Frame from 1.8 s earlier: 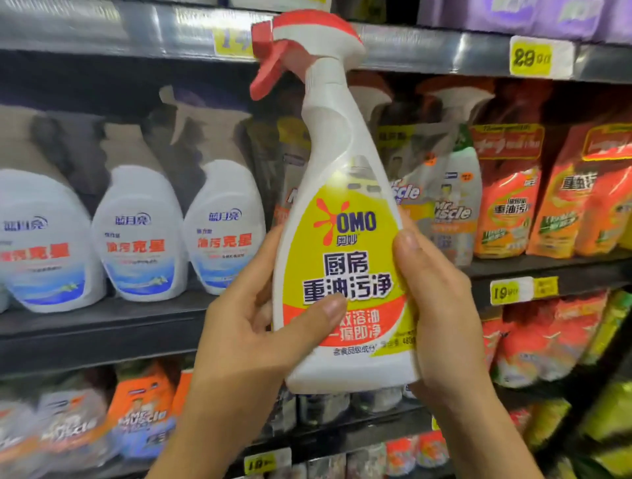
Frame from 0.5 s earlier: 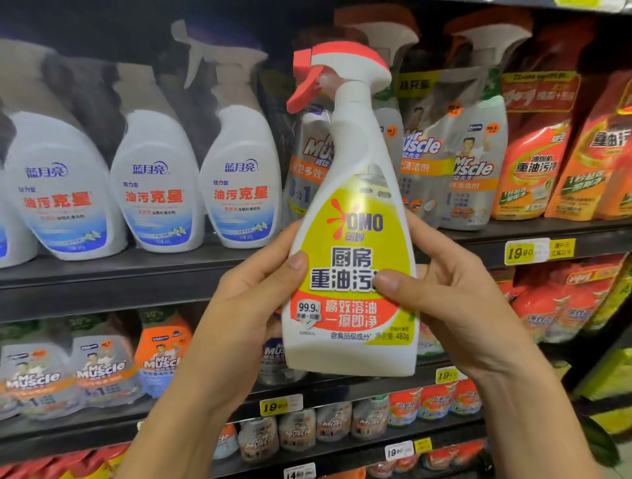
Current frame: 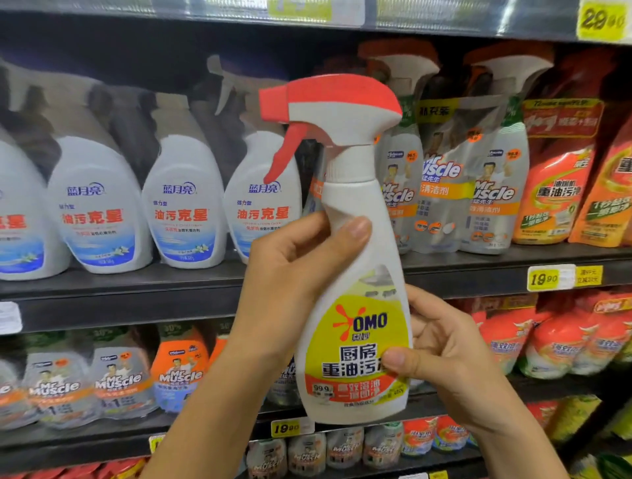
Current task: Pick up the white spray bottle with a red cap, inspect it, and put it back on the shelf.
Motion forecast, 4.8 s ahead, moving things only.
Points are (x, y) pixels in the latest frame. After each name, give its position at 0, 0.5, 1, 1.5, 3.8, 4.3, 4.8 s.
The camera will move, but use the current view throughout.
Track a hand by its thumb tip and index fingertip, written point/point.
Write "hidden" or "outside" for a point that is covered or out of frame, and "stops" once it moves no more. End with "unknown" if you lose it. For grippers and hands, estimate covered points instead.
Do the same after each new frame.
white OMO spray bottle with red cap: (354, 286) (351, 278) (368, 298) (375, 301) (359, 251) (364, 247) (368, 243)
left hand: (377, 242)/(379, 243) (360, 258)/(371, 245) (410, 335)/(400, 279) (413, 331)/(403, 288) unknown
right hand: (378, 356)/(367, 290) (353, 355)/(378, 290) (363, 360)/(379, 309) (361, 370)/(384, 314) (398, 230)/(362, 197) unknown

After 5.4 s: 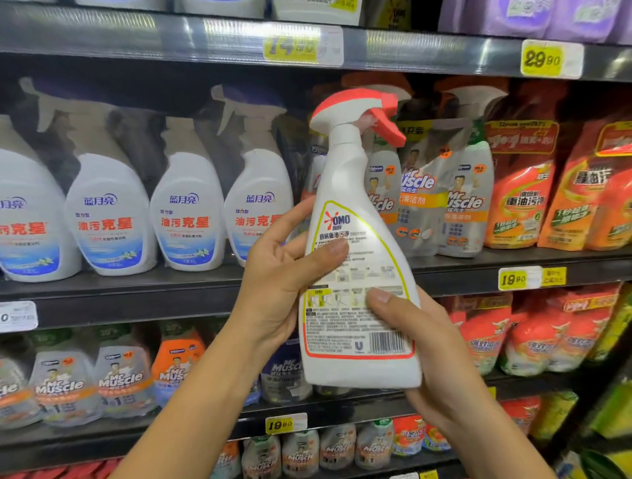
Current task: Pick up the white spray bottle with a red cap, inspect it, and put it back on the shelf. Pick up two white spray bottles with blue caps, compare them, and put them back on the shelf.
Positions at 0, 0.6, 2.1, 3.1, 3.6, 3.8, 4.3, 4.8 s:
white OMO spray bottle with red cap: (355, 262) (346, 209) outside outside outside hidden hidden hidden
twin pack of white bottles with blue sprayer: (223, 193) (223, 193) (223, 193) (223, 193) (223, 193) (223, 195) (224, 202) (244, 225)
left hand: (358, 267)/(330, 205) (380, 254)/(361, 202) outside outside (217, 222)/(207, 194) (225, 239)/(214, 208) (209, 245)/(172, 207) (197, 256)/(197, 236)
right hand: (367, 303)/(344, 275) (379, 298)/(386, 231) outside outside (292, 186)/(304, 162) (254, 209)/(282, 169) (231, 210)/(269, 179) (269, 225)/(300, 202)

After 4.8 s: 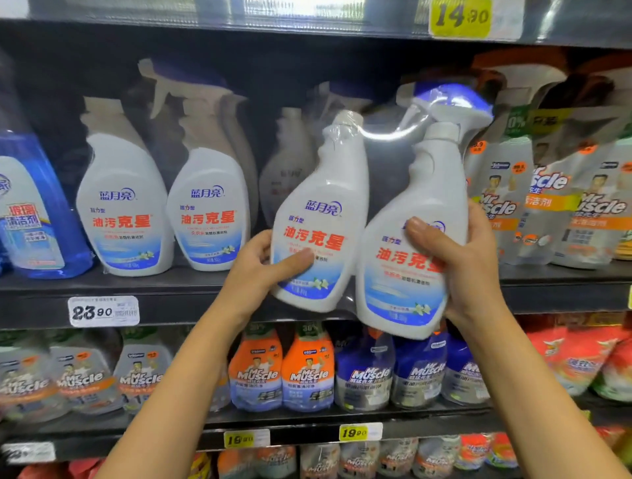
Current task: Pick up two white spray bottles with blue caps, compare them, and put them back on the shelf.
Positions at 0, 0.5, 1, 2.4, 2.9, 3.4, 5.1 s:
twin pack of white bottles with blue sprayer: (367, 227) (388, 316) (378, 371) (351, 286) (368, 271) (371, 290) (365, 308)
left hand: (315, 259)/(299, 235) (341, 360)/(330, 316) (347, 436)/(316, 367) (260, 292)/(292, 287) unknown
right hand: (405, 229)/(429, 203) (445, 310)/(429, 277) (412, 309)/(421, 266) (438, 314)/(404, 255) (463, 242)/(418, 243) (463, 296)/(427, 249) (420, 378)/(415, 309)

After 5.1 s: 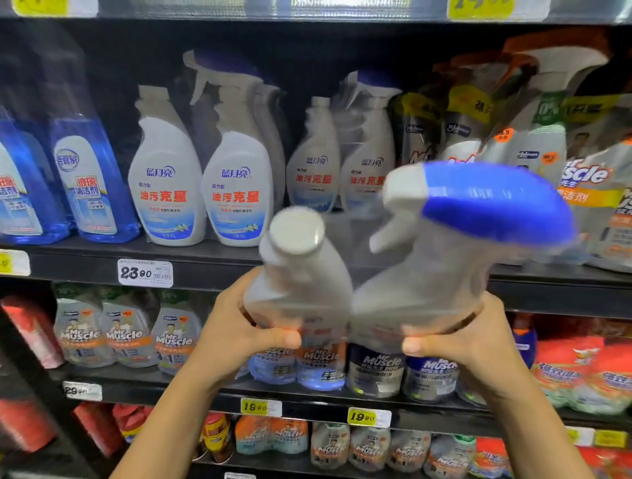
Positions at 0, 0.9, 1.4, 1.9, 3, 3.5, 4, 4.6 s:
twin pack of white bottles with blue sprayer: (365, 281) (387, 221) (299, 274) (323, 289) (317, 277) (296, 240) (404, 222) (375, 203)
left hand: (306, 353)/(298, 286) (425, 345)/(359, 231) (316, 341)/(320, 278) (250, 291)/(294, 263) (236, 298)/(283, 265) (337, 272)/(341, 245) (354, 226)/(354, 195) (334, 241)/(322, 213)
right hand: (413, 351)/(416, 287) (375, 308)/(424, 214) (332, 311)/(316, 259) (395, 331)/(393, 224) (385, 327)/(412, 229) unknown

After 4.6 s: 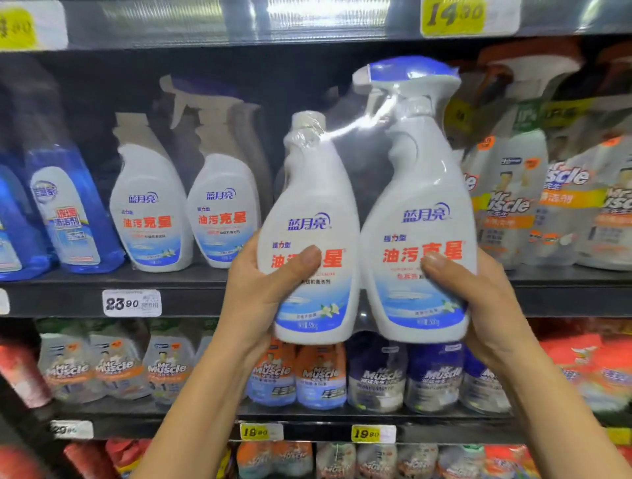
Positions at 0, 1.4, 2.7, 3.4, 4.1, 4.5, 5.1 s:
twin pack of white bottles with blue sprayer: (362, 222) (333, 191) (322, 189) stops
twin pack of white bottles with blue sprayer: (186, 193) (186, 193) (167, 190) (155, 201) (86, 285) (79, 306) (105, 321)
left hand: (324, 262)/(310, 233) (291, 235)/(256, 199) (144, 248)/(109, 212) (135, 237)/(106, 212) (44, 304)/(85, 260) (42, 317)/(73, 288) (74, 346)/(108, 301)
right hand: (422, 266)/(412, 234) (371, 221)/(409, 206) (207, 216)/(242, 168) (201, 216)/(241, 174) (176, 247)/(198, 249) (193, 325)/(193, 296) (216, 335)/(207, 317)

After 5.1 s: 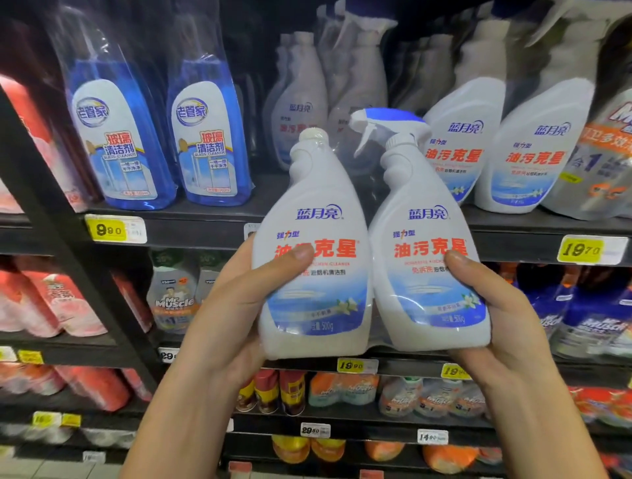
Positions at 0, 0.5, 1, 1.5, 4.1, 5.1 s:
twin pack of white bottles with blue sprayer: (370, 242) (378, 254) (384, 253) (398, 285) (355, 238) (353, 276)
left hand: (321, 267)/(319, 228) (317, 288)/(315, 238) (327, 314)/(299, 239) (321, 334)/(298, 258) (303, 283)/(307, 255) (310, 311)/(303, 275)
right hand: (444, 266)/(425, 248) (452, 292)/(431, 251) (454, 354)/(435, 263) (434, 388)/(420, 316) (414, 275)/(412, 224) (404, 325)/(404, 270)

